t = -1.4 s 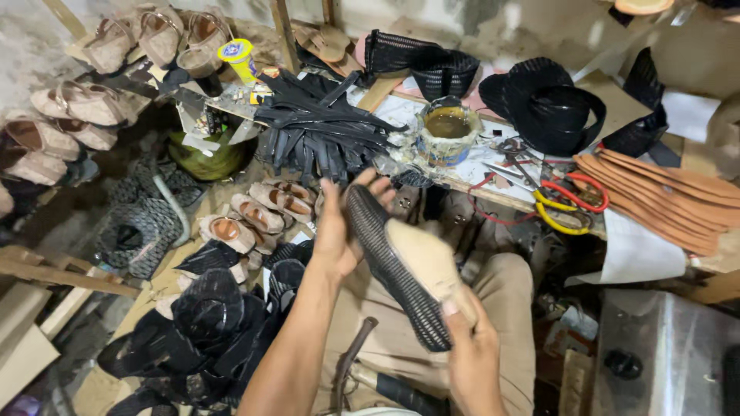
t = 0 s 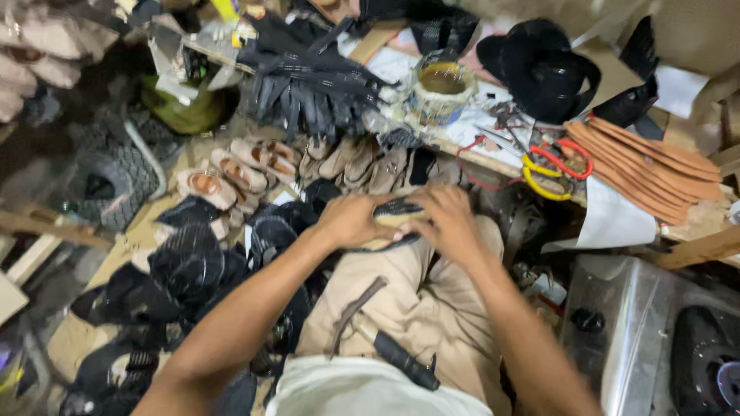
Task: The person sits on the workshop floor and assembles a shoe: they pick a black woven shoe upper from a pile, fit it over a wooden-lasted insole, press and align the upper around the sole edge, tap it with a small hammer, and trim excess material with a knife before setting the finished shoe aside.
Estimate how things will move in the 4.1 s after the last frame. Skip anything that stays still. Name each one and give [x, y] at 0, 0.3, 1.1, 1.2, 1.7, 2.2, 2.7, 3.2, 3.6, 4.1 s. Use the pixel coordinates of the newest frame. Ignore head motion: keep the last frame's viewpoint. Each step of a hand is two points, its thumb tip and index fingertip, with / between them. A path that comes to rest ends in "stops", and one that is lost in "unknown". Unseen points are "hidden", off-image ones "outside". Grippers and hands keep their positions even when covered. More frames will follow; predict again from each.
black woven shoe on a wooden last: [393, 222] [393, 221] [384, 218] [386, 214] [392, 204] [371, 209] [374, 200] [373, 196] [373, 201] [358, 207]
metal lasting pincers: [509, 120] [509, 120] [509, 120] [509, 120] [509, 120] [509, 114] [403, 213] [369, 217] [375, 219] [364, 217]
left hand: [400, 242]/[397, 197] [388, 234]/[384, 197] [373, 214]/[367, 190] [368, 211]/[365, 190] [367, 238]/[368, 198] [370, 231]/[359, 194] [371, 221]/[358, 182] [359, 222]/[356, 185] [356, 207]/[353, 186] [353, 200]/[352, 183]
right hand: [418, 220]/[418, 200] [431, 208]/[419, 197] [416, 196]/[414, 183] [410, 207]/[410, 202] [374, 216]/[377, 225] [506, 121]/[523, 112] [411, 222]/[415, 220] [391, 232]/[386, 223] [398, 235]/[397, 226] [381, 234]/[381, 226]

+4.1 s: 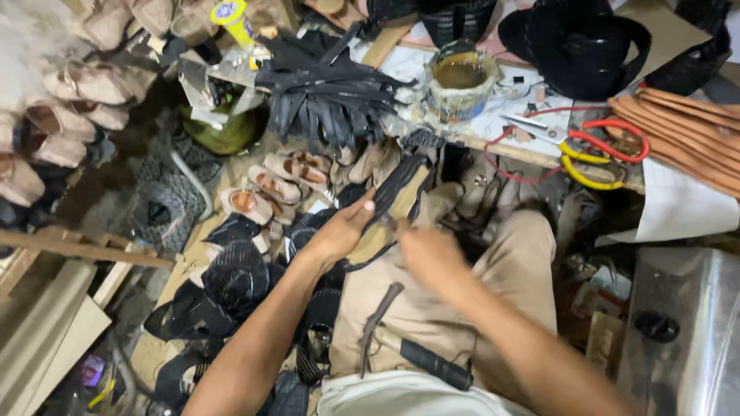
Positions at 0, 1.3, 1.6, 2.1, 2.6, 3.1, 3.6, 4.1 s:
black woven shoe on a wooden last: [384, 215] [422, 219] [449, 208] [388, 199] [379, 199] [384, 209] [385, 219] [380, 222]
metal lasting pincers: [391, 225] [425, 201] [416, 203] [401, 207] [387, 213] [406, 206] [403, 199] [412, 194]
left hand: [378, 209]/[377, 190] [416, 218]/[411, 200] [439, 219]/[428, 186] [379, 215]/[365, 190] [373, 220]/[361, 193] [380, 211]/[364, 178] [389, 194]/[380, 169] [396, 193]/[394, 161]
right hand: [410, 242]/[410, 232] [452, 210]/[441, 191] [474, 212]/[480, 181] [411, 227]/[419, 220] [407, 228]/[403, 214] [430, 218]/[426, 212] [434, 214]/[428, 203] [438, 207]/[432, 198]

